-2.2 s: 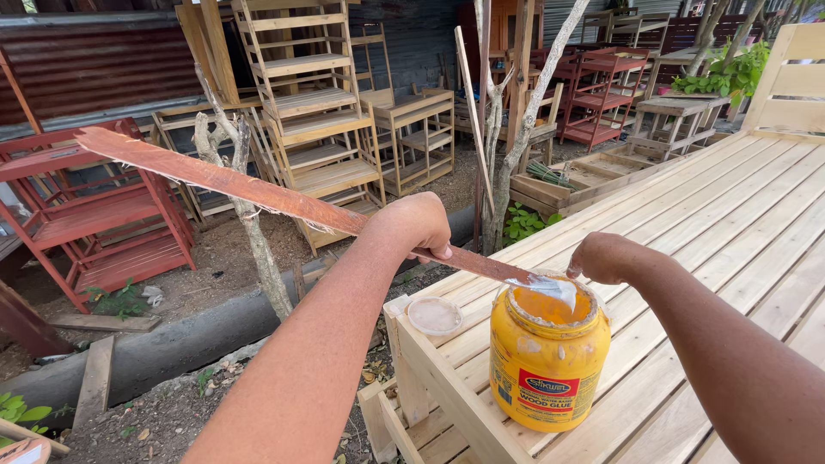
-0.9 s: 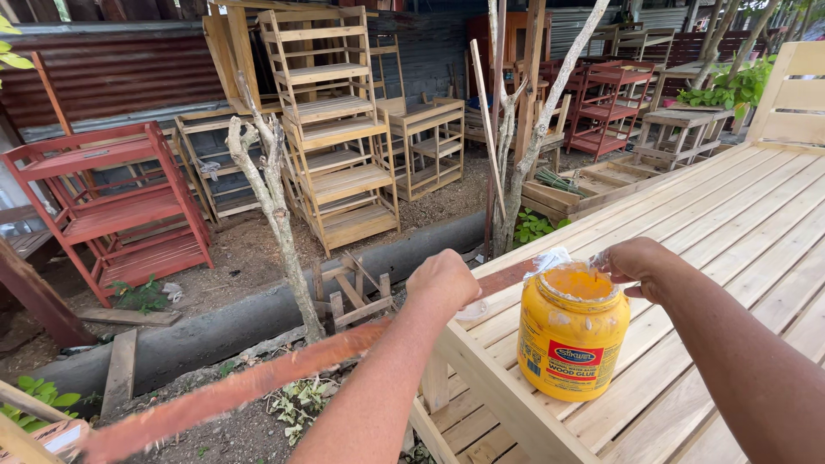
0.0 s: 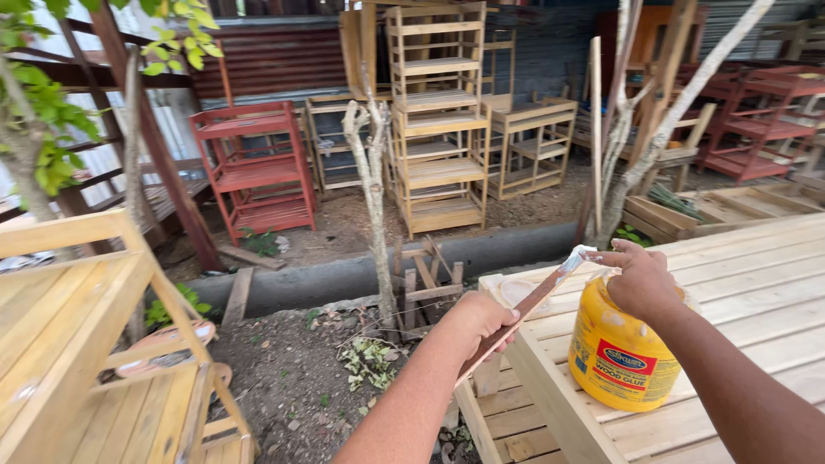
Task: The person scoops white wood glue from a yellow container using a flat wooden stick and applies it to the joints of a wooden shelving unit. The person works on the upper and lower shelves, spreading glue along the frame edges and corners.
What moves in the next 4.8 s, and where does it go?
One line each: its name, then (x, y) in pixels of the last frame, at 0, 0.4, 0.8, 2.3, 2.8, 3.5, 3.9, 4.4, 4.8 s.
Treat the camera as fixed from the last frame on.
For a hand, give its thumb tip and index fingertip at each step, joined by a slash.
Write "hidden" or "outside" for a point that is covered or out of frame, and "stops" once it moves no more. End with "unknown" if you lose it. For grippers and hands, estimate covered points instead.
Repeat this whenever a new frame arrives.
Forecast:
flat reddish-brown wooden stick: (492, 342) (413, 388) outside hidden outside outside outside outside outside
left hand: (521, 315)/(518, 331) (437, 354)/(435, 374) (236, 460)/(231, 440) unknown
right hand: (611, 279)/(583, 251) (524, 297)/(487, 271) (340, 335)/(296, 316) outside outside outside outside outside outside

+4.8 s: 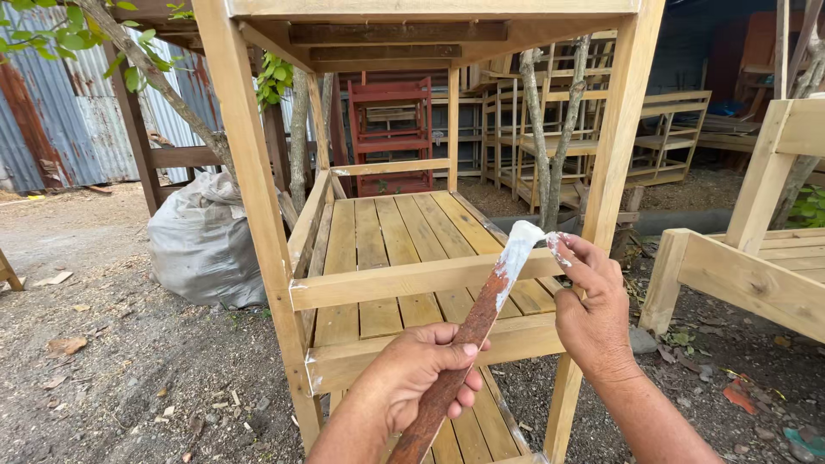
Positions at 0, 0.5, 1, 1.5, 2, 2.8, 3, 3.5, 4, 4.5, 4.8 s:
flat reddish-brown wooden stick: (454, 371) (491, 384) (533, 382) (523, 374) (519, 363) (519, 359) (521, 358) (517, 359) stops
left hand: (472, 347)/(483, 348) (510, 351)/(522, 351) (548, 342)/(552, 344) (540, 332)/(546, 335) (532, 330)/(537, 330) (534, 323)/(538, 324) (537, 321)/(542, 325) (531, 322)/(537, 323) stops
right hand: (568, 293)/(550, 245) (603, 306)/(591, 263) (617, 302)/(601, 267) (608, 295)/(596, 260) (601, 304)/(596, 258) (607, 298)/(592, 267) (606, 305)/(589, 270) (604, 311)/(585, 277) (618, 298)/(606, 260) (611, 305)/(607, 264) (603, 309)/(599, 257)

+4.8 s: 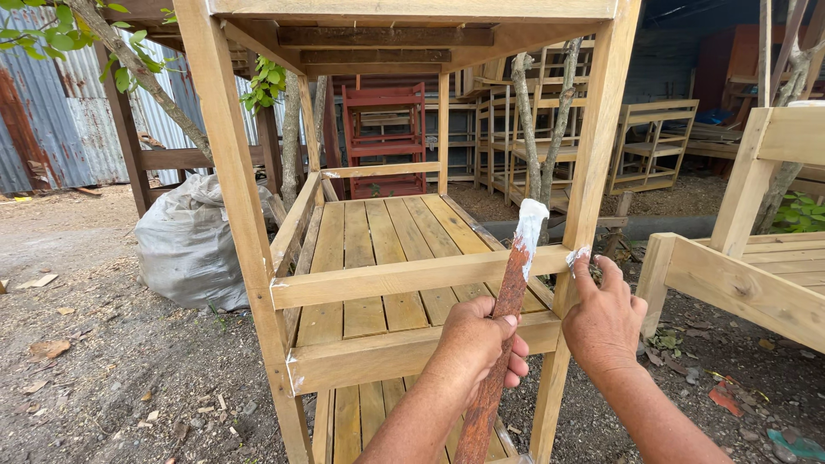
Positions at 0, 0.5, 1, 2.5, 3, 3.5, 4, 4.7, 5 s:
flat reddish-brown wooden stick: (496, 356) (491, 350) (491, 347) (473, 343) (480, 341) (476, 343) (483, 346) (488, 347) (493, 348)
left hand: (510, 318)/(516, 319) (503, 312)/(512, 317) (504, 310)/(510, 312) (483, 303)/(491, 308) (493, 301)/(499, 304) (486, 305)/(493, 307) (494, 307)/(503, 312) (500, 308)/(509, 314) (504, 310)/(512, 315)
right hand: (586, 309)/(582, 257) (582, 304)/(575, 250) (601, 293)/(588, 261) (585, 278)/(573, 246) (590, 280)/(580, 247) (573, 286)/(565, 245) (577, 277)/(566, 252) (599, 283)/(595, 251) (587, 303)/(583, 261)

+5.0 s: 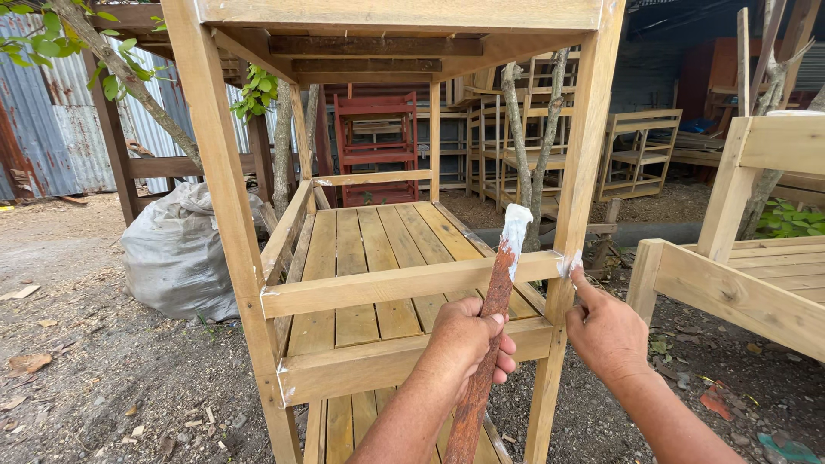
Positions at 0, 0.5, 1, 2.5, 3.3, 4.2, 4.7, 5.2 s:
flat reddish-brown wooden stick: (486, 354) (484, 354) (487, 354) (488, 396) (486, 399) (494, 395) (491, 398) (494, 403)
left hand: (496, 316)/(504, 322) (494, 315)/(502, 318) (498, 314)/(504, 320) (501, 380)/(509, 383) (499, 380)/(501, 378) (506, 377)/(511, 381) (506, 379)/(510, 381) (508, 385)/(512, 385)
right hand: (579, 309)/(574, 267) (573, 309)/(577, 257) (566, 311)/(565, 255) (597, 315)/(567, 277) (579, 353)/(550, 313) (562, 358)/(547, 328) (557, 360)/(550, 314) (557, 378)/(562, 325)

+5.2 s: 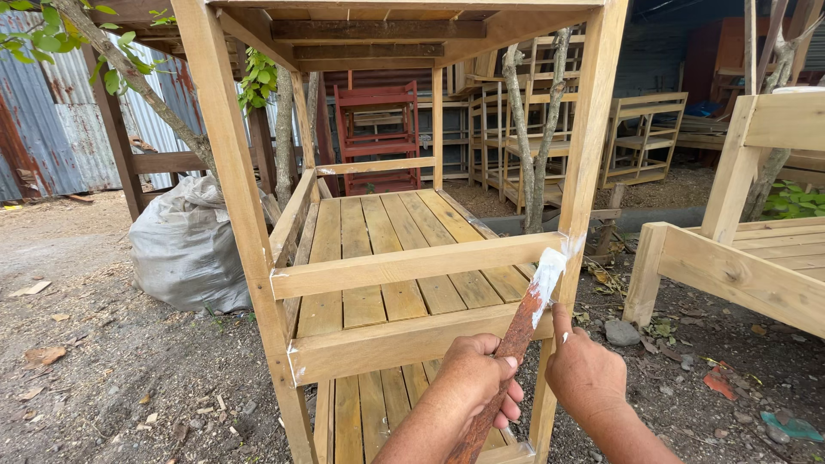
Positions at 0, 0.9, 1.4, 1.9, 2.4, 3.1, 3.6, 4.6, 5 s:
flat reddish-brown wooden stick: (498, 379) (503, 383) (510, 385) (507, 385) (510, 389) (505, 398) stops
left hand: (511, 361)/(516, 362) (518, 364)/(524, 366) (523, 366)/(528, 366) (519, 366)/(525, 369) (523, 368)/(530, 371) (520, 380)/(526, 382) stops
right hand: (560, 355)/(564, 304) (552, 364)/(565, 314) (540, 363)/(556, 310) (555, 369)/(551, 322) (562, 365)/(557, 318) (569, 329)/(566, 292) (571, 357)/(568, 323) (565, 371)/(558, 329) (554, 376)/(549, 337)

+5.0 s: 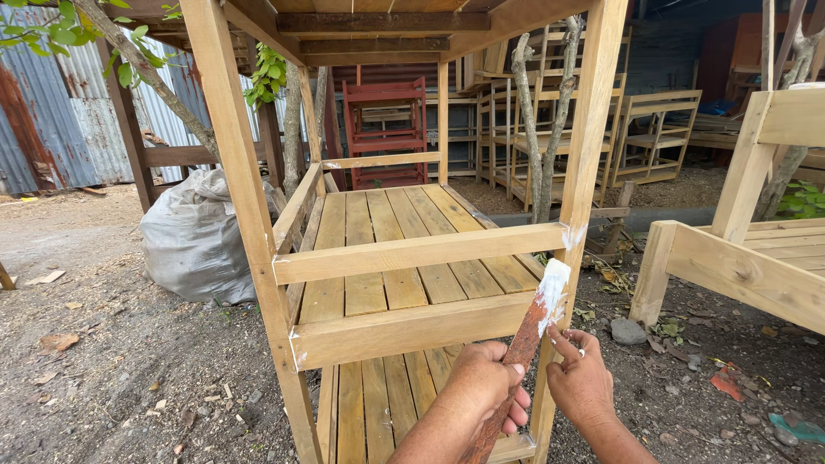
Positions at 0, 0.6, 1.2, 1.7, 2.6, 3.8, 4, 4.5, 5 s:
flat reddish-brown wooden stick: (505, 387) (507, 385) (510, 395) (509, 394) (503, 399) stops
left hand: (520, 369)/(526, 371) (522, 363)/(530, 367) (524, 373)/(531, 378) (522, 372)/(529, 377) (517, 377)/(524, 382) stops
right hand: (557, 369)/(552, 331) (549, 362)/(557, 319) (547, 370)/(557, 328) (564, 353)/(567, 300) (566, 376)/(567, 332) (578, 350)/(570, 320) (573, 362)/(563, 327) (574, 365)/(560, 329) (570, 371)/(564, 330)

